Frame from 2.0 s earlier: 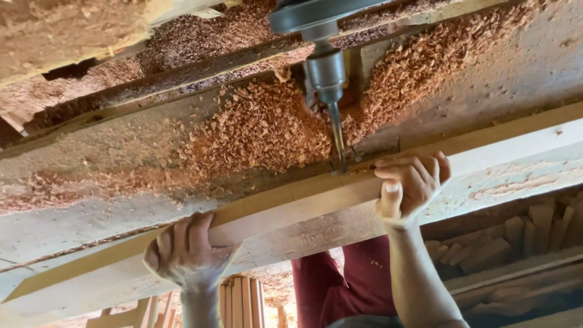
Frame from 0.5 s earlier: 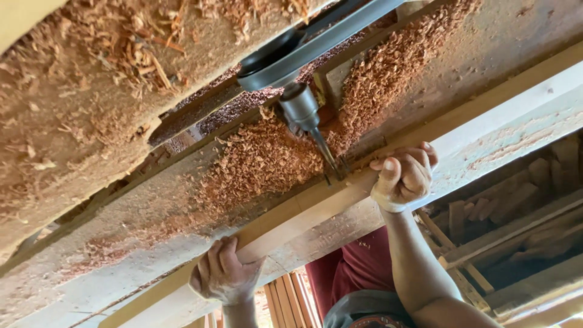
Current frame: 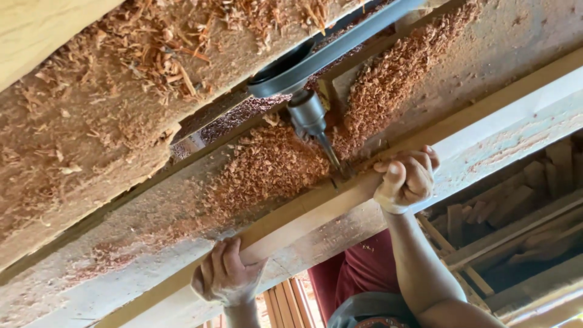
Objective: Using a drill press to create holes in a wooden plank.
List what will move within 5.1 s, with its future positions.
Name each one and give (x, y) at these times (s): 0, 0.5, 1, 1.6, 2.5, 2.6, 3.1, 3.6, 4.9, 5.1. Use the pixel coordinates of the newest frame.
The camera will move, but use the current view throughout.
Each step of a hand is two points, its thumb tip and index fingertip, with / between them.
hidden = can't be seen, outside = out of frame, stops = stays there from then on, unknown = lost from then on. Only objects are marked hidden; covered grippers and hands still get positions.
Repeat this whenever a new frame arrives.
left hand: (262, 242)/(237, 240) (266, 250)/(233, 240) (250, 228)/(236, 230) (273, 220)/(262, 216) (299, 242)/(267, 227) (300, 242)/(267, 229) (298, 235)/(267, 228) (297, 231)/(265, 228) (263, 220)/(260, 226) (263, 221)/(263, 221)
right hand: (398, 165)/(381, 173) (396, 162)/(379, 173) (395, 168)/(382, 172) (394, 158)/(409, 141) (394, 166)/(404, 154) (394, 163)/(402, 156) (395, 165)/(401, 154) (398, 170)/(400, 153) (395, 174)/(401, 151) (393, 167)/(401, 149)

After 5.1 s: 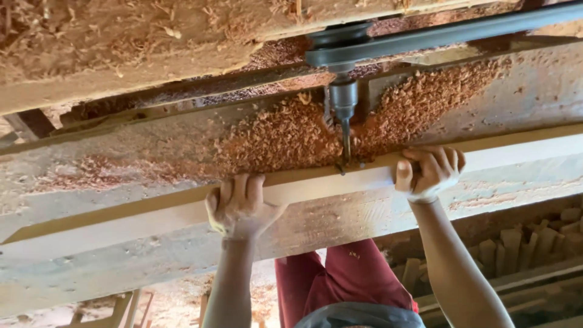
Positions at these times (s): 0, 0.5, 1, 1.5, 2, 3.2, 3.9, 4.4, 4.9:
long wooden plank: (308, 185) (316, 197) (313, 190) (312, 188) (321, 190) (321, 187) (313, 181) (322, 199) (318, 182)
left hand: (263, 181)/(262, 183) (292, 202)/(262, 206) (260, 203)/(262, 191) (282, 184)/(257, 189) (283, 194)/(266, 195) (292, 193)/(264, 195) (265, 177)/(259, 181) (290, 210)/(267, 212) (280, 176)/(257, 177)
right hand: (396, 165)/(403, 156) (398, 164)/(401, 159) (403, 167)/(404, 158) (408, 165)/(408, 157) (407, 156)/(409, 158) (411, 161)/(408, 152) (402, 162)/(405, 152) (402, 161)/(405, 156) (412, 167)/(413, 161)

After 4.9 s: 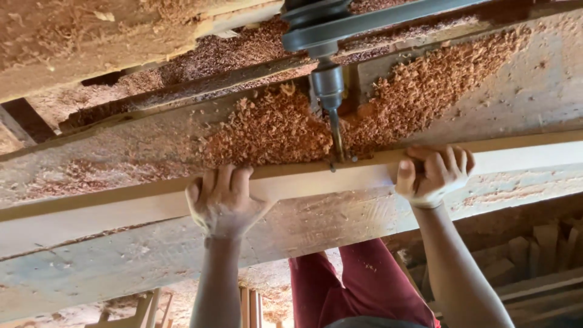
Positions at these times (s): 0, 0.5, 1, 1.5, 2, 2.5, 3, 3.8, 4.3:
long wooden plank: (308, 180) (314, 182) (315, 183) (321, 181) (310, 181) (289, 176) (307, 188) (299, 186) (301, 189)
left hand: (271, 174)/(246, 176) (248, 178)/(252, 182) (287, 195)/(257, 196) (281, 195)/(260, 192) (256, 184)/(254, 184) (262, 172)/(244, 175) (264, 208)/(238, 191) (258, 216)/(232, 194) (260, 218)/(232, 198)
right hand: (405, 162)/(409, 155) (410, 155)/(412, 159) (402, 138)/(410, 139) (403, 146)/(408, 148) (397, 153)/(401, 148) (387, 180)/(393, 163) (417, 164)/(405, 152) (400, 152)/(402, 157) (405, 146)/(403, 150)

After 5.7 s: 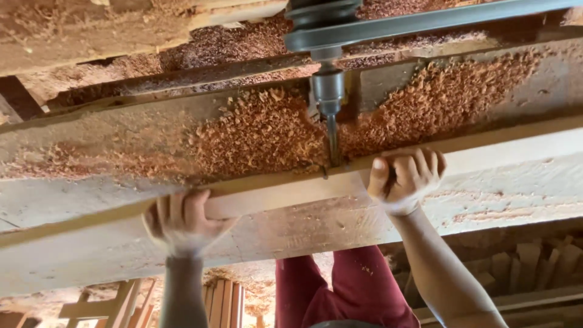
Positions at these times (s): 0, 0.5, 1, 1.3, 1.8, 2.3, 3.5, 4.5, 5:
long wooden plank: (287, 190) (300, 192) (286, 199) (270, 204) (234, 226) (183, 243) (107, 230) (97, 225) (100, 216)
left hand: (233, 198)/(205, 197) (274, 205)/(229, 192) (278, 202)/(246, 202) (270, 208)/(243, 205) (258, 222)/(243, 210) (217, 259)/(181, 225) (155, 240)/(116, 219) (202, 227)/(174, 213) (200, 225)/(174, 212)
right hand: (377, 162)/(389, 171) (390, 169)/(394, 164) (422, 201)/(431, 173) (492, 177)/(471, 163) (439, 189)/(440, 206) (400, 209)/(401, 201) (388, 183)/(383, 183) (392, 173)/(385, 175) (396, 172)/(389, 173)

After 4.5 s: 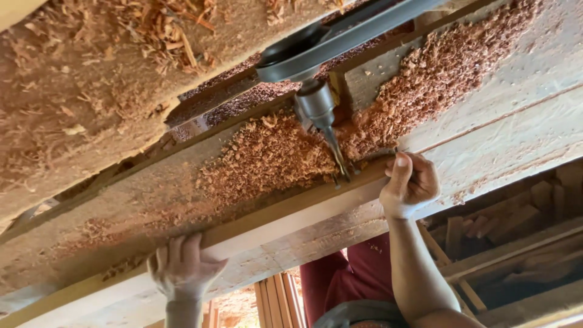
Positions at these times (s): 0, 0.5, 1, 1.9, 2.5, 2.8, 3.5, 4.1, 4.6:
long wooden plank: (128, 278) (128, 271) (132, 274) (131, 305) (132, 285) (138, 274) (129, 273) (128, 273) (130, 269)
right hand: (406, 158)/(399, 159) (410, 157)/(403, 157) (407, 154)/(401, 157) (393, 142)/(387, 142) (394, 165)/(390, 173) (404, 167)/(396, 170) (405, 163)/(396, 166) (405, 158)/(400, 159) (406, 154)/(399, 158)

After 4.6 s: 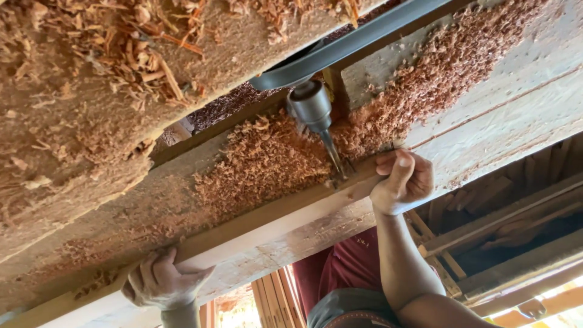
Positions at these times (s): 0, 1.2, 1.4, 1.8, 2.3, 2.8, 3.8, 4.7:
long wooden plank: (100, 297) (100, 317) outside outside (105, 291) (117, 290) (111, 290) (113, 286)
left hand: (214, 265)/(173, 255) (206, 248)/(164, 245) (198, 247)/(165, 251) (210, 248)/(167, 248) (205, 255)/(166, 235) (212, 257)/(175, 241) stops
right hand: (407, 159)/(398, 161) (397, 173)/(387, 161) (381, 156)/(376, 155) (381, 152)/(379, 158) (395, 165)/(392, 168) (405, 150)/(401, 154) (401, 152)/(393, 162) (393, 162)/(392, 166)

